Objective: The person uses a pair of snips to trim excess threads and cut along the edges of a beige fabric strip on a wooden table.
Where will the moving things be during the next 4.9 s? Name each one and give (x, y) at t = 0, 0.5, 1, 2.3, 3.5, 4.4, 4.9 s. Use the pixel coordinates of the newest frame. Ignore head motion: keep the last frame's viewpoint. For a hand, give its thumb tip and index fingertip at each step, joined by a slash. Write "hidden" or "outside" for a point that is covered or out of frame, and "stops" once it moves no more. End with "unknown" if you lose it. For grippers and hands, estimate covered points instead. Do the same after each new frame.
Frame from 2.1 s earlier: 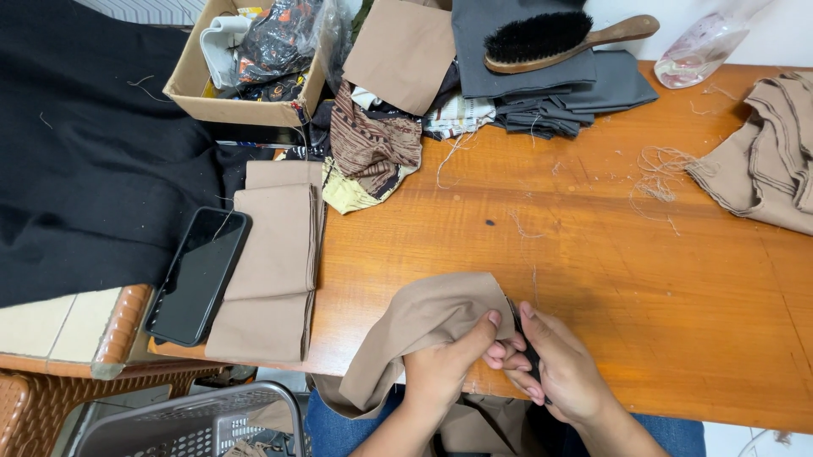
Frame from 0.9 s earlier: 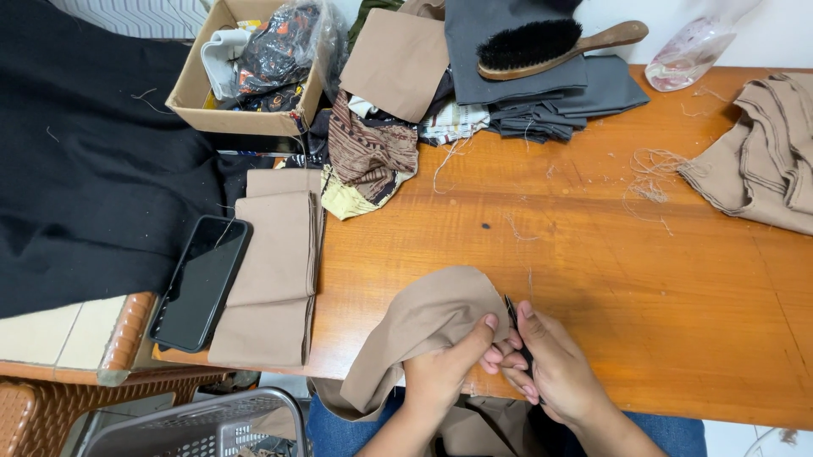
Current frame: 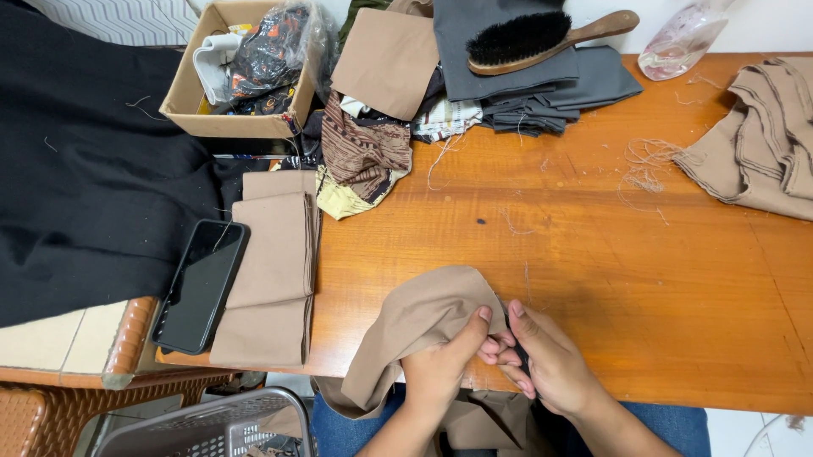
long beige fabric strip: (426, 311) (426, 310) (427, 309) (414, 328) (421, 320) (436, 310) (426, 320)
black thread snips: (518, 345) (517, 338) (526, 333) (508, 334) (512, 330) (530, 318) (525, 322)
black smartphone: (202, 286) (202, 286) (202, 286) (202, 286) (202, 286) (202, 286) (184, 281)
left hand: (486, 307)/(494, 343) (489, 310)/(495, 338) (489, 307)/(496, 347) (449, 310)/(430, 279) (490, 320)/(438, 264) (471, 427)/(480, 352) (214, 287)/(141, 274)
right hand: (517, 302)/(511, 350) (518, 297)/(515, 348) (534, 304)/(514, 349) (488, 343)/(480, 347) (493, 333)/(485, 339) (511, 302)/(520, 326) (508, 310)/(516, 333)

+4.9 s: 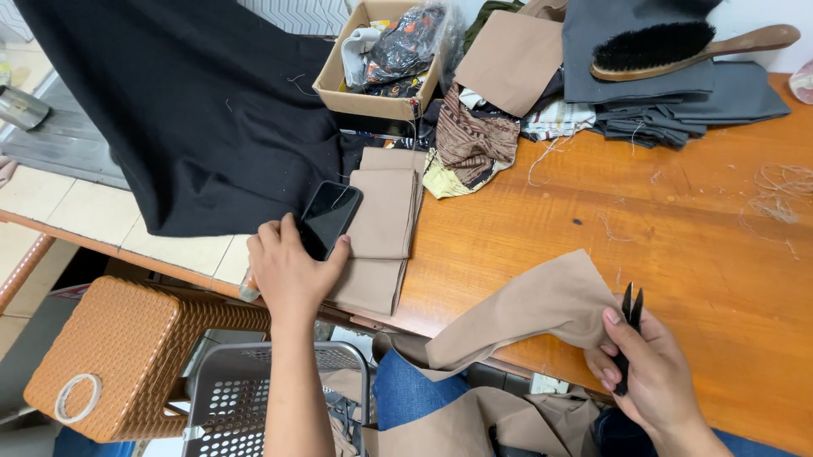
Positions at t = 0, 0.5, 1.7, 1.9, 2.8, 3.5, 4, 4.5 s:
black smartphone: (318, 231) (340, 230) (344, 229) (347, 229) (381, 256) (380, 256) (359, 257) (335, 265)
stack of folded beige fabric: (381, 228) (381, 228) (381, 228) (381, 228) (421, 243) (413, 240) stops
left hand: (341, 240)/(289, 218) (362, 247)/(318, 227) (368, 239)/(339, 225) (365, 239)/(320, 220) (381, 294)/(356, 230) (388, 298)/(353, 243) (380, 288)/(339, 275) (360, 291)/(321, 295)

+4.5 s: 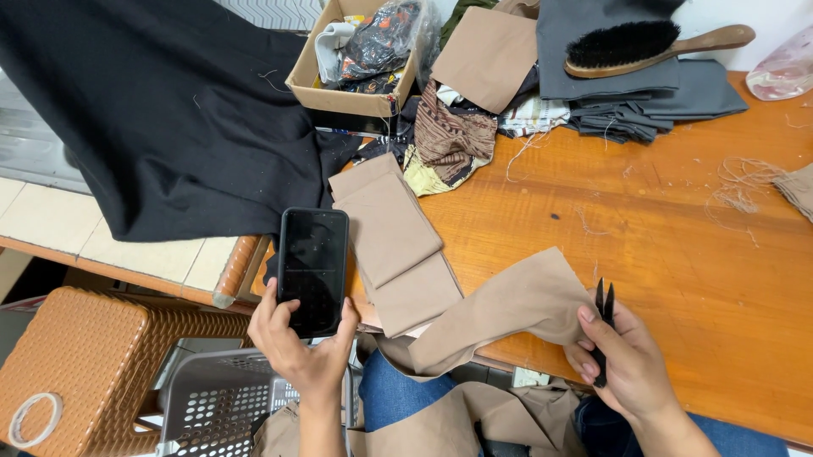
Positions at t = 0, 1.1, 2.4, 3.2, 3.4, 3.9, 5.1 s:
left hand: (339, 298)/(298, 304) (338, 321)/(309, 323) (335, 322)/(306, 320) (347, 268)/(294, 266) (345, 265)/(294, 260) (346, 258)/(300, 260) (345, 248)/(292, 246)

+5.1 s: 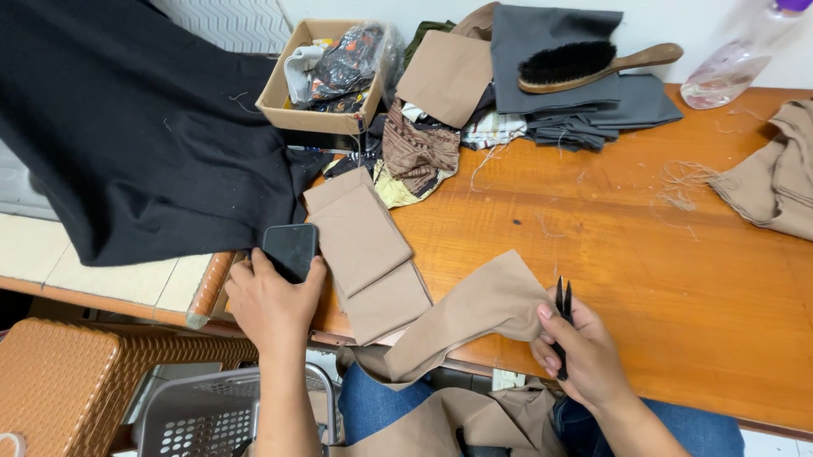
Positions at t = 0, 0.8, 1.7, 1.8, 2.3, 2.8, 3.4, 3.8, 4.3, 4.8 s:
long beige fabric strip: (467, 311) (495, 315) (493, 319) (494, 318) (501, 318) stops
black thread snips: (563, 322) (557, 333) (548, 347) (549, 342) (554, 344) stops
left hand: (315, 261)/(263, 261) (493, 273)/(469, 298) (522, 319)/(503, 304) (523, 317)/(499, 307) (523, 312)/(491, 308) (527, 316)/(502, 305) (527, 316)/(506, 304) (528, 315)/(498, 307) stops
right hand: (542, 308)/(549, 320) (531, 328)/(541, 340) (542, 315)/(532, 353) (545, 312)/(537, 354) stops

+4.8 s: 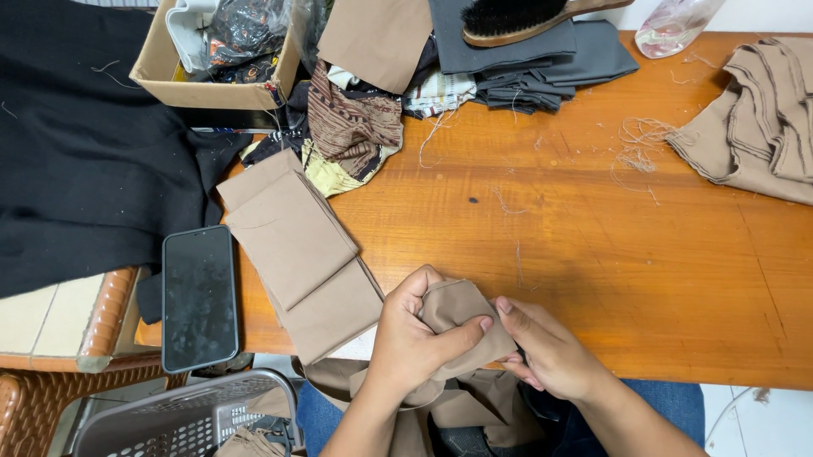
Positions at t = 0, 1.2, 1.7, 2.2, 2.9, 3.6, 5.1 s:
long beige fabric strip: (460, 325) (476, 341) (479, 341) (481, 341) (479, 342) (483, 350) (489, 358)
black thread snips: (518, 348) (499, 305) (498, 304) (499, 304) (496, 304) (512, 326) (502, 302)
left hand: (487, 321)/(453, 311) (477, 298)/(477, 297) (480, 302)/(478, 295) (480, 300)/(478, 296) (480, 302)/(478, 294) (468, 292)/(479, 299) (485, 302)/(490, 294)
right hand: (502, 303)/(501, 351) (503, 299)/(503, 352) (503, 297)/(505, 354) (504, 297)/(499, 346) (501, 296)/(496, 344) (504, 295)/(494, 347) (506, 292)/(494, 333)

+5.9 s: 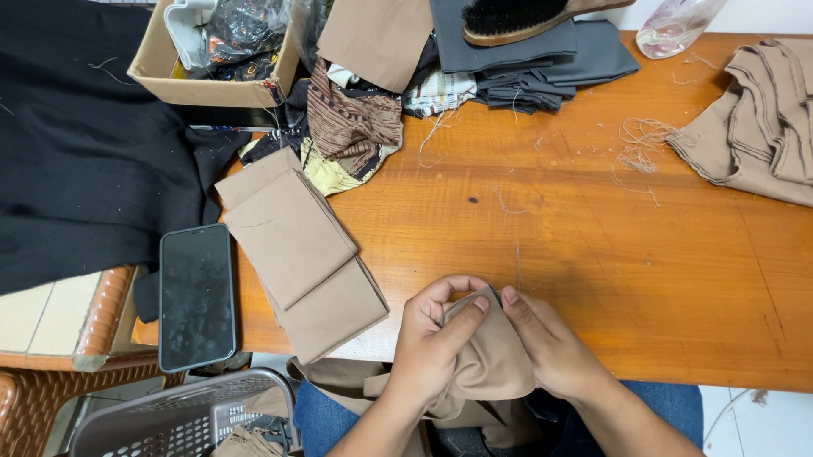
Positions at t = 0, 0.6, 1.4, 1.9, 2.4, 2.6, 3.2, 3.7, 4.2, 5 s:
long beige fabric strip: (489, 355) (483, 361) (482, 358) (482, 359) (483, 357) (483, 357) (470, 342) (472, 335) (501, 206) (480, 209)
black thread snips: (510, 318) (516, 332) (516, 332) (516, 332) (515, 330) (516, 330) (540, 304) (568, 287) (613, 123) (746, 92)
left hand: (484, 299)/(490, 292) (490, 304)/(492, 291) (488, 303)/(492, 288) (487, 302)/(491, 288) (489, 302)/(495, 288) (488, 303)/(492, 288) (445, 287)/(463, 297) (507, 320)/(502, 308) (568, 141)/(548, 141) (515, 157)/(523, 106)
right hand: (506, 289)/(495, 335) (507, 292)/(489, 333) (505, 292)/(488, 330) (506, 291)/(488, 332) (506, 289)/(491, 339) (506, 290)/(492, 337) (513, 304)/(513, 314) (536, 288)/(533, 294) (588, 110)/(588, 110) (785, 34)/(732, 77)

